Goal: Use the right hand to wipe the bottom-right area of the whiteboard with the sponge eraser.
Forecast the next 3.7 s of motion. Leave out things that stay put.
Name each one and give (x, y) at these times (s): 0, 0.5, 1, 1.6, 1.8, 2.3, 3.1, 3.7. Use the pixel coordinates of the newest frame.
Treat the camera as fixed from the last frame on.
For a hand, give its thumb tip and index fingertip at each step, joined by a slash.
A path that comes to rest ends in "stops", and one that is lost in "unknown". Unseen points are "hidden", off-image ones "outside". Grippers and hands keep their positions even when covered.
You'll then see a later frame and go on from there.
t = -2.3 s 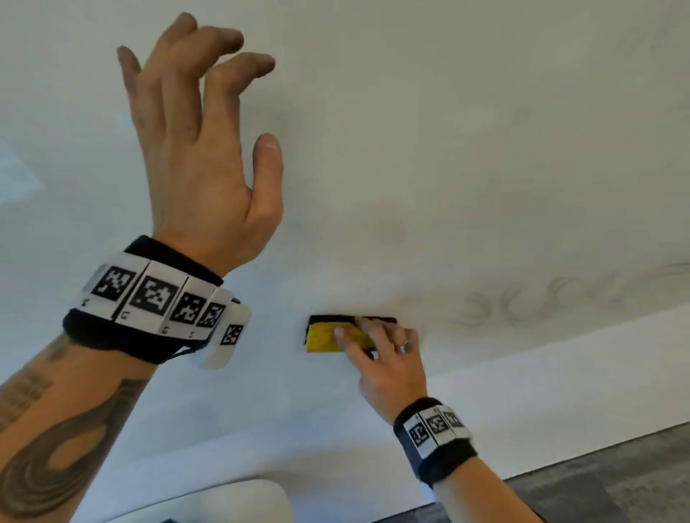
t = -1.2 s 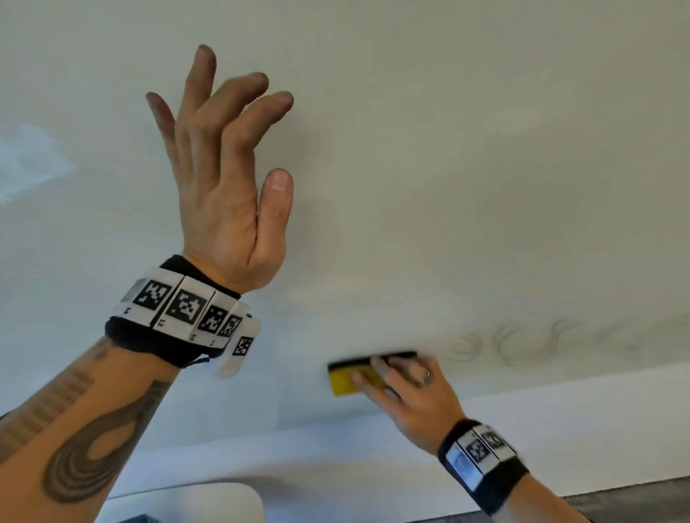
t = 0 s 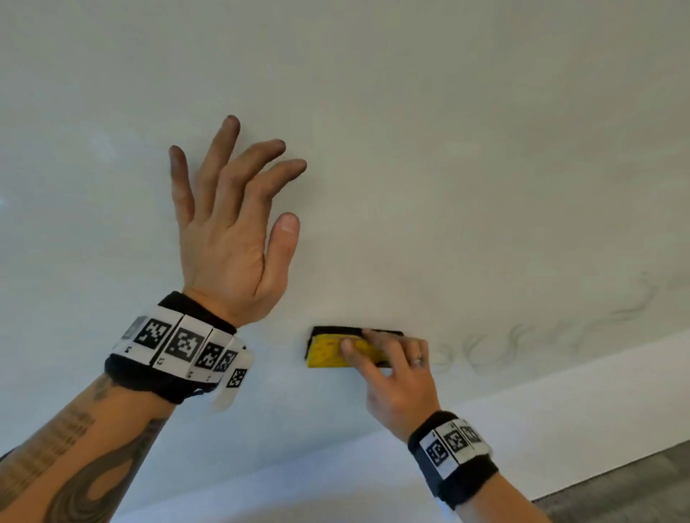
yellow and black sponge eraser: (354, 347) (407, 334) (467, 322) (448, 351) (532, 232) (533, 335) (583, 246) (604, 282)
left hand: (286, 204)/(292, 158) (312, 219)/(302, 161) (396, 192)/(392, 146) (389, 187)/(386, 140) (387, 186)/(384, 138) (386, 188)/(406, 130) (370, 193)/(376, 136) (378, 195)/(388, 138)
right hand: (379, 356)/(347, 333) (414, 363)/(412, 322) (467, 347)/(479, 324) (469, 364)/(442, 341) (530, 258)/(543, 220) (549, 360)/(546, 326) (577, 270)/(610, 242) (602, 305)/(629, 277)

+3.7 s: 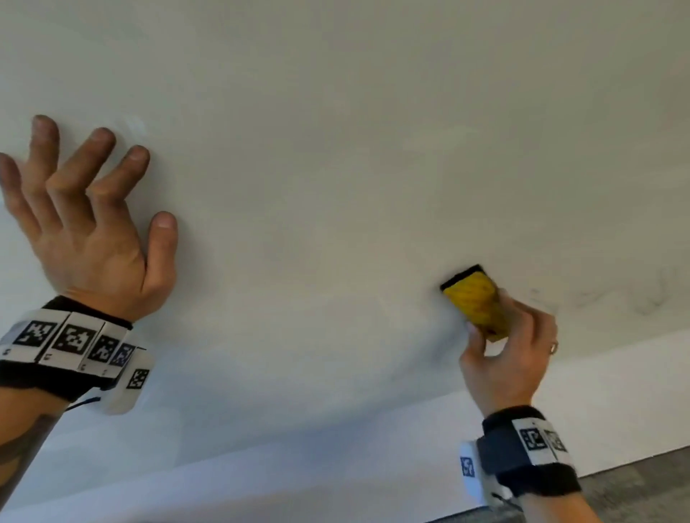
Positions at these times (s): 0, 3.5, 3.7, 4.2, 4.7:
yellow and black sponge eraser: (480, 303) (427, 349) (513, 187) (433, 305) (452, 345)
left hand: (157, 214)/(130, 151) (315, 116)/(305, 69) (291, 121)/(282, 80) (287, 124)/(277, 87) (458, 86)/(446, 41)
right hand: (477, 329)/(502, 299) (438, 366)/(439, 332) (507, 214)/(544, 167) (450, 318)/(434, 286) (472, 350)/(443, 330)

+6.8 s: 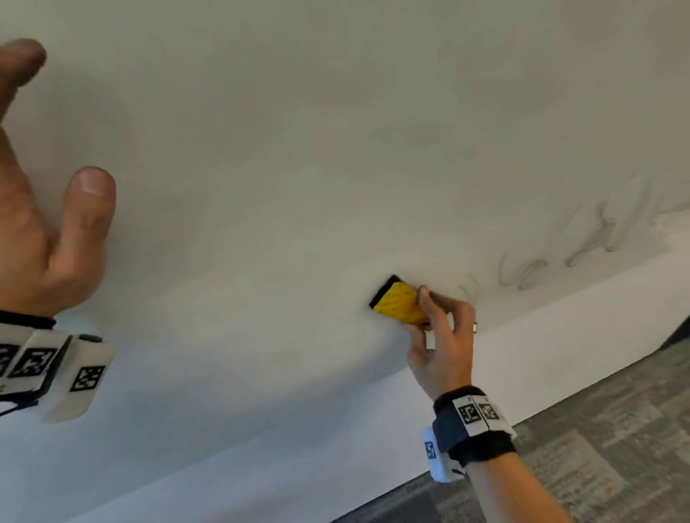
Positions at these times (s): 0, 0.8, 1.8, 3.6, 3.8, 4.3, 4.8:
yellow and black sponge eraser: hidden (575, 224) (551, 209) hidden hidden (653, 217) outside

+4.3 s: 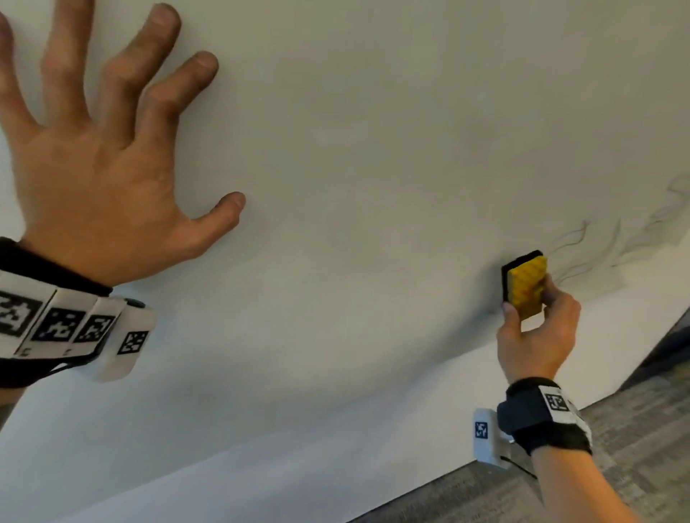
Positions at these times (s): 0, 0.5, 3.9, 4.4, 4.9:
yellow and black sponge eraser: (525, 285) (558, 210) (617, 269) (614, 245) (611, 216)
left hand: (228, 190)/(183, 45) (379, 129)/(353, 52) unknown
right hand: (503, 309)/(539, 288) (554, 238)/(577, 202) (601, 283)/(629, 270) unknown

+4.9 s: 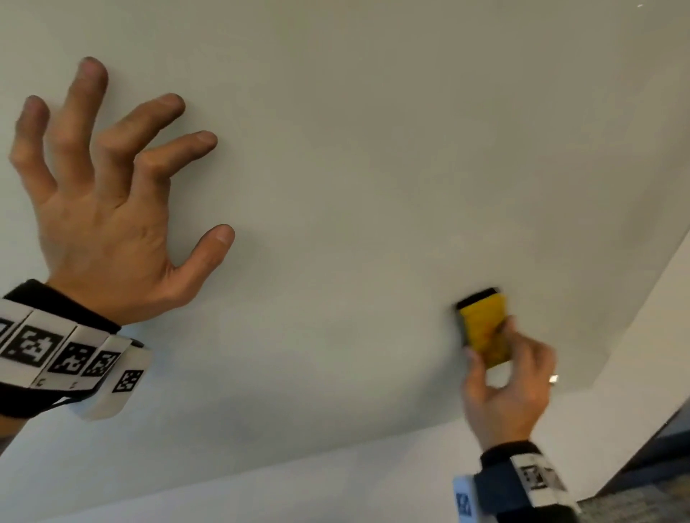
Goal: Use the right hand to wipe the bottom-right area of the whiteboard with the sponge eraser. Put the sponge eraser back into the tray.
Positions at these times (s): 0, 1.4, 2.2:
yellow and black sponge eraser: (486, 327) (139, 349) outside
left hand: (224, 225)/(196, 137) outside outside
right hand: (471, 342)/(504, 318) (164, 366)/(140, 326) outside

